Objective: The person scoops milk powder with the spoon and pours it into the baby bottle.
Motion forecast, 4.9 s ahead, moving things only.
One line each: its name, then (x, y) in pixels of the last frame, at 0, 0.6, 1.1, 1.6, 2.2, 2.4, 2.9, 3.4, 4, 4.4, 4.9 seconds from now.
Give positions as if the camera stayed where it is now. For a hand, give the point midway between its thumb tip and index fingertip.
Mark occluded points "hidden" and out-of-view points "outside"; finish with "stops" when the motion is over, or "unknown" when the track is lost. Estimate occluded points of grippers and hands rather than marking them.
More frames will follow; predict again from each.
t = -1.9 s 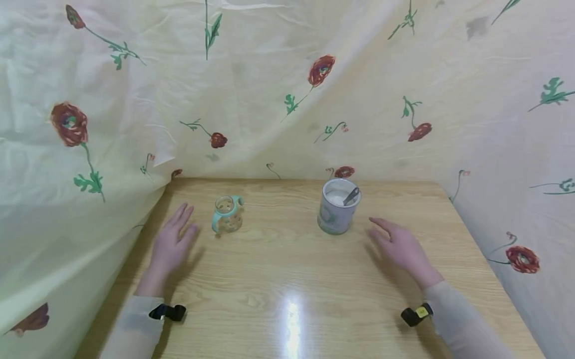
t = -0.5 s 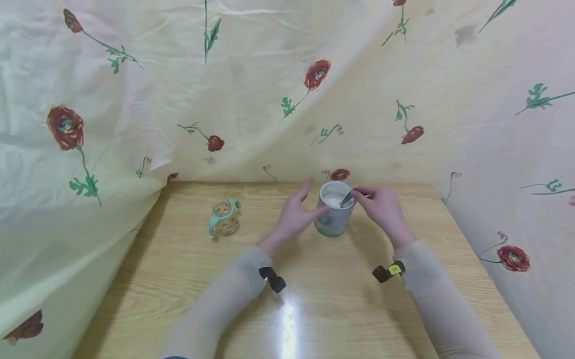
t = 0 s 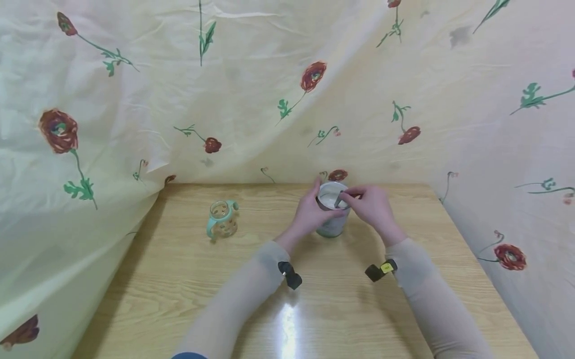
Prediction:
right hand: (352, 195) (353, 196) (354, 200) (352, 200) (357, 196) (361, 197) (359, 199) (370, 196) stops

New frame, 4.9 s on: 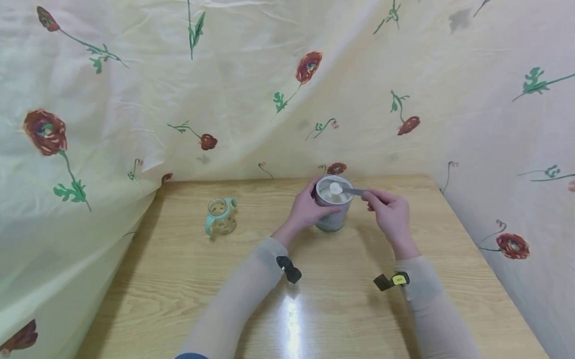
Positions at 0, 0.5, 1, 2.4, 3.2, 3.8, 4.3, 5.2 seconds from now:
metal measuring spoon: (349, 190) (348, 189) (350, 189) (346, 191) (349, 190) (346, 188) (331, 186) (282, 191)
left hand: (342, 191) (342, 191) (343, 192) (341, 191) (342, 192) (332, 192) (303, 195) (225, 197)
right hand: (373, 192) (374, 191) (375, 192) (370, 195) (372, 194) (371, 193) (358, 192) (308, 194)

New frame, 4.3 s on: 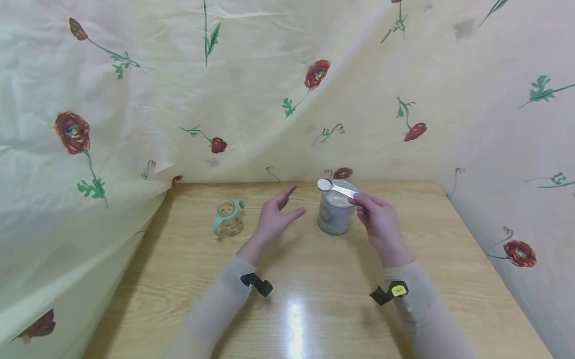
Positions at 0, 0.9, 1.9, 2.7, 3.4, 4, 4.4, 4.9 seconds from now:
metal measuring spoon: (338, 188) (290, 193) (262, 201) (255, 202) (250, 205) (247, 208) stops
left hand: (310, 197) (234, 198) (239, 212) (247, 213) stops
right hand: (364, 195) (315, 197) (286, 202) (278, 202) (272, 203) (266, 210) stops

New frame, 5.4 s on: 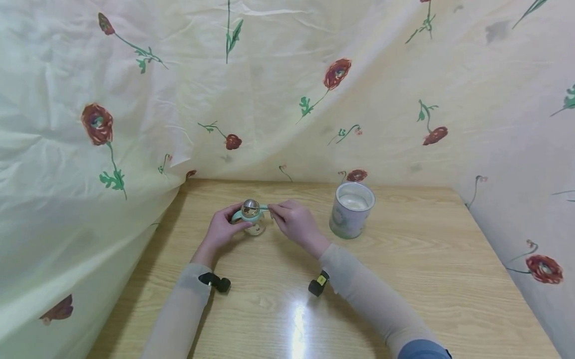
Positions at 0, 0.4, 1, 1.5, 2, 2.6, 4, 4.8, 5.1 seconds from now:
metal measuring spoon: (260, 208) (259, 209) (260, 210) (261, 209) (262, 208) (265, 206) (288, 191) (329, 184) (345, 187)
left hand: (259, 213) (259, 213) (259, 214) (258, 214) (258, 214) (260, 213) (261, 201) (289, 200) (307, 204)
right hand: (279, 211) (278, 213) (278, 213) (281, 208) (282, 207) (287, 206) (313, 194) (354, 189) (372, 190)

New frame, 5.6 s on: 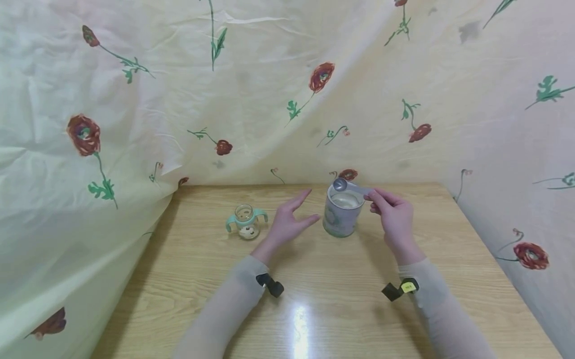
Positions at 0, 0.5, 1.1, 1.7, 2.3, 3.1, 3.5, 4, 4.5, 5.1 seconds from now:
metal measuring spoon: (353, 188) (355, 194) (356, 194) (351, 196) (343, 201) (345, 199) (349, 200) (356, 199) stops
left hand: (324, 202) (336, 200) (343, 199) (349, 197) stops
right hand: (378, 190) (379, 194) (379, 194) (369, 195) (356, 200) (360, 198) (368, 197) (382, 199) (384, 199) (387, 199)

